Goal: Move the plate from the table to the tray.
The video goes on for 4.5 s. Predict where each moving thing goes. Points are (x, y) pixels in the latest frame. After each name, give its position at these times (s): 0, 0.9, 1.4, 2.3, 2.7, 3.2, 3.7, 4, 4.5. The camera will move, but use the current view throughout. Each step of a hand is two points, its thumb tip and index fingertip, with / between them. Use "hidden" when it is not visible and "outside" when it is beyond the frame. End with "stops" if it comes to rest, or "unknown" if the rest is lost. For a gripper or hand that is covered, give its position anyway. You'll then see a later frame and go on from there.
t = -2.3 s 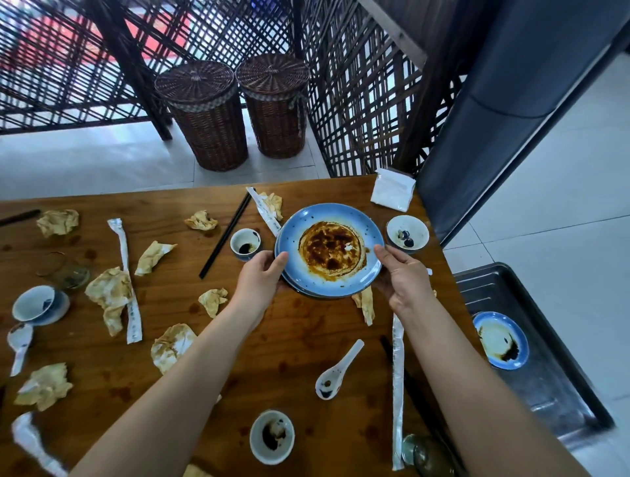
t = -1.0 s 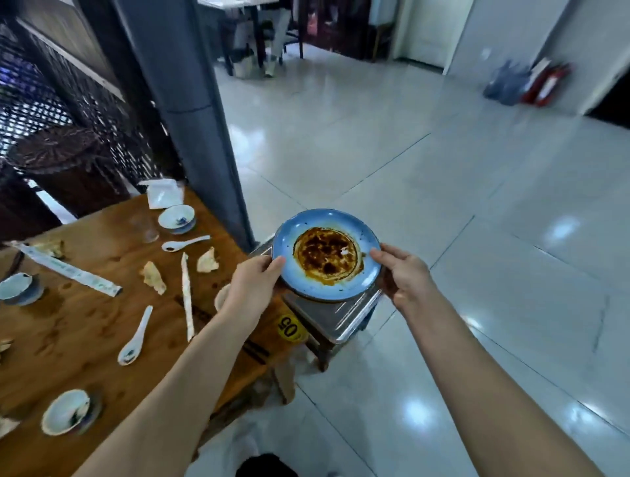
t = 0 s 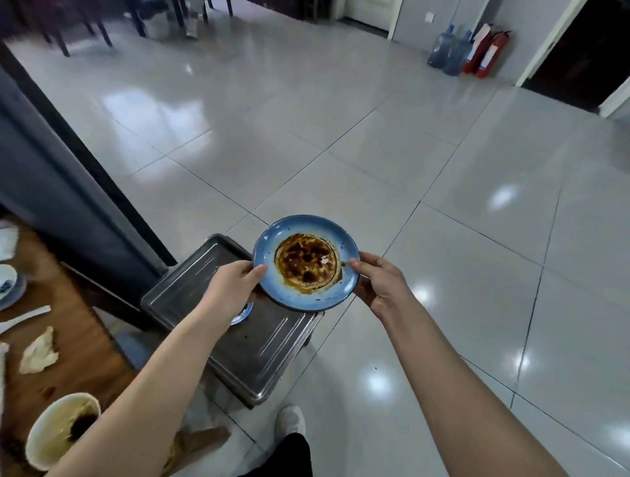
blue plate with sauce stains: (306, 263) (263, 226) (235, 263) (226, 299) stops
left hand: (262, 265)/(268, 277) (236, 243)/(244, 244) (213, 285)/(220, 284) (208, 321)/(213, 328) (209, 323)/(210, 329) (211, 322)/(210, 328) (208, 316)/(195, 324) (212, 309)/(196, 318) (226, 334)/(201, 347)
right hand: (346, 265)/(351, 258) (287, 216)/(285, 213) (256, 251)/(253, 247) (242, 282)/(242, 281) (243, 283)/(242, 280) (236, 284)/(245, 274) (228, 284)/(232, 287) (232, 282)/(234, 284) (244, 300)/(229, 288)

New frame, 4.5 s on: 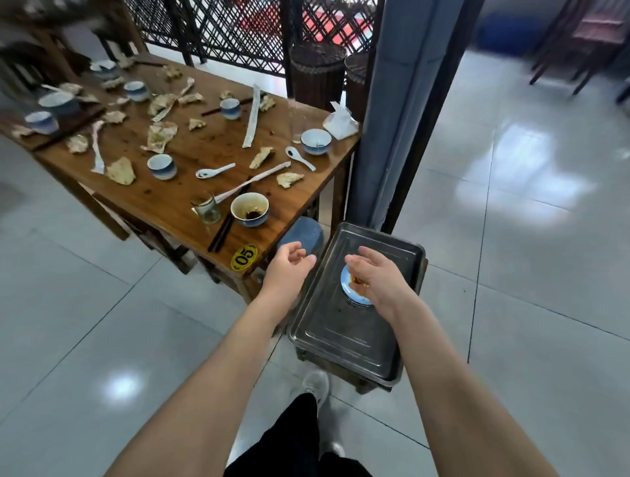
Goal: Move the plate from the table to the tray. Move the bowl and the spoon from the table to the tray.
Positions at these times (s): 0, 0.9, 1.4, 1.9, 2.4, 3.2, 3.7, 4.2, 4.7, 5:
left hand: (313, 254)/(301, 244) (34, 241)/(34, 226) outside (6, 183)/(13, 180) (101, 128)/(107, 131) (172, 105)/(179, 108) (206, 123)/(215, 127) (224, 147)/(233, 150) (235, 168)/(242, 171) (235, 170)/(243, 172)
right hand: (345, 259)/(356, 249) (127, 239)/(175, 217) (19, 226)/(74, 213) (74, 181)/(111, 178) (145, 135)/(170, 140) (198, 121)/(217, 132) (217, 133)/(232, 145) (231, 151)/(243, 164) (242, 159)/(253, 170) (242, 162)/(254, 173)

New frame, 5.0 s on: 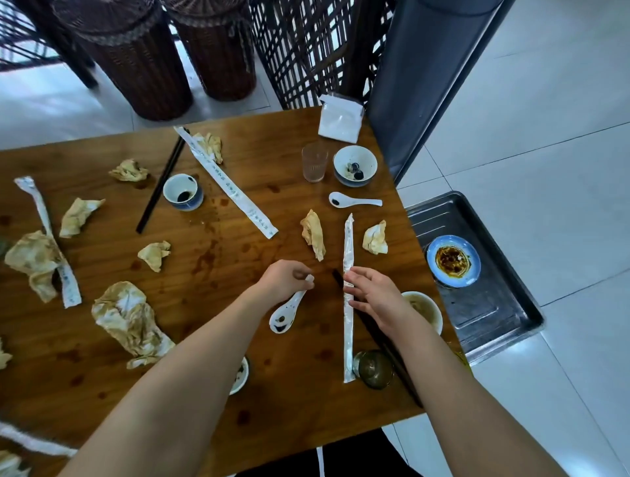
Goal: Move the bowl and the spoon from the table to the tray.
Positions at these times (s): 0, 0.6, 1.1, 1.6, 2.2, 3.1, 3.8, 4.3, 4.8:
white soup spoon: (288, 309) (287, 305) (309, 265) (317, 245) (324, 236) (355, 172) (362, 168) stops
white soup spoon: (352, 201) (352, 201) (352, 201) (351, 200) (351, 204) (402, 165) (387, 161) (372, 168) (360, 175)
left hand: (312, 281)/(312, 272) (307, 266)/(305, 265) (294, 228)/(296, 231) (287, 227)/(286, 228) (292, 226)/(291, 225) (337, 192)/(333, 189) (354, 181)/(351, 182) (345, 183)/(354, 191) (338, 185)/(341, 194)
right hand: (344, 272)/(349, 268) (348, 268)/(349, 265) (381, 220)/(382, 219) (373, 202)/(376, 194) (371, 213)/(373, 209) (406, 187)/(406, 187) (390, 177)/(388, 178) (374, 179)/(376, 180) (359, 179)/(359, 187)

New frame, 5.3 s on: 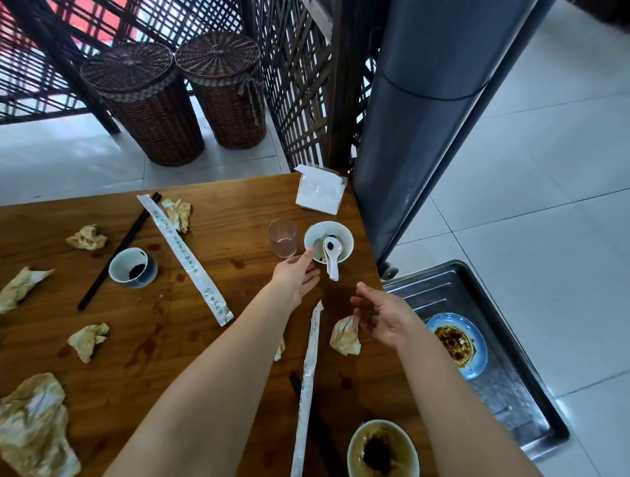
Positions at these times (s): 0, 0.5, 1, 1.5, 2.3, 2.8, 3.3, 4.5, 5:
white soup spoon: (330, 259) (329, 259) (331, 279) (295, 349) outside outside outside outside outside
white soup spoon: (333, 257) (332, 255) (333, 272) (297, 328) (280, 422) (273, 432) (278, 445) outside outside
blue bowl with white inside and dark scraps: (329, 242) (328, 242) (330, 256) (297, 306) (283, 398) (277, 408) (283, 419) outside outside
blue bowl with brown sauce inside: (383, 451) (383, 451) (383, 451) (383, 451) (381, 450) (367, 447) (383, 444) outside outside
left hand: (315, 253)/(307, 258) (321, 251)/(313, 254) (319, 268)/(311, 266) (284, 319)/(277, 318) (265, 405)/(262, 407) (260, 413)/(256, 413) (263, 425)/(260, 425) outside outside
right hand: (354, 285)/(352, 292) (377, 366)/(375, 356) (378, 405)/(377, 391) (393, 427)/(392, 411) (395, 470)/(394, 452) (384, 456)/(393, 441) (402, 472)/(400, 450) outside outside

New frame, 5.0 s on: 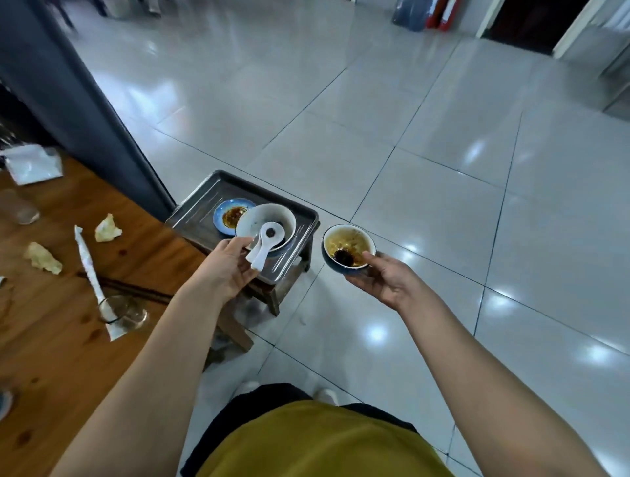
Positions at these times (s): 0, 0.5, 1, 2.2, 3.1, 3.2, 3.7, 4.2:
white soup spoon: (262, 245) (280, 227) (263, 192) (254, 219) (250, 260) (251, 261) (256, 265) (268, 261)
white soup spoon: (266, 244) (283, 228) (266, 194) (255, 220) (252, 261) (253, 262) (257, 265) (270, 260)
blue bowl with white inside and dark scraps: (266, 227) (278, 219) (259, 194) (242, 229) (243, 266) (245, 267) (249, 269) (263, 264)
blue bowl with brown sauce inside: (348, 248) (355, 225) (315, 177) (282, 194) (269, 254) (269, 255) (268, 255) (269, 246)
left hand: (251, 236)/(250, 241) (268, 223)/(268, 226) (249, 193)/(249, 195) (243, 229)/(243, 228) (241, 267)/(238, 266) (242, 268)/(240, 268) (246, 271)/(243, 270) (259, 266)/(256, 264)
right hand: (359, 259)/(358, 257) (364, 236)/(364, 234) (325, 191)/(323, 185) (291, 198)/(285, 199) (275, 252)/(273, 254) (275, 253)/(273, 254) (273, 255)/(276, 250) (267, 241)/(266, 246)

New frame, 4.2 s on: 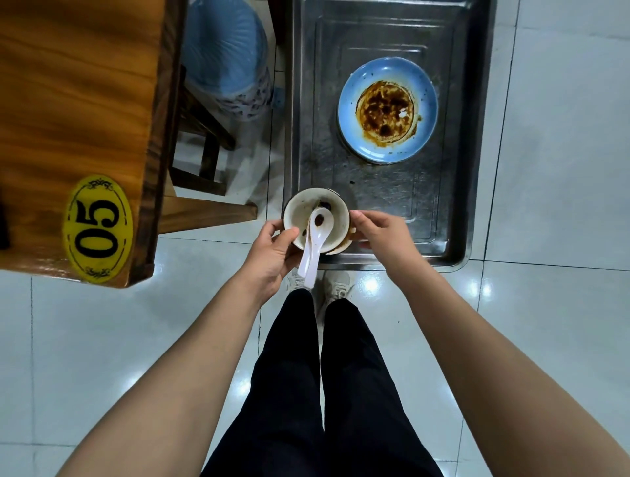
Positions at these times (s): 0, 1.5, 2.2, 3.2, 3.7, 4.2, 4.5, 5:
white soup spoon: (311, 243) (325, 247) (333, 268) (333, 268) hidden hidden hidden hidden
white soup spoon: (317, 241) (329, 246) (337, 267) (337, 267) hidden hidden hidden hidden
blue bowl with white inside and dark scraps: (316, 220) (329, 228) (333, 223) (333, 223) (333, 223) hidden hidden hidden
left hand: (296, 228)/(295, 224) (309, 234)/(300, 233) (332, 230)/(332, 228) unknown
right hand: (354, 213)/(345, 215) (351, 228)/(356, 230) (375, 218)/(381, 205) unknown

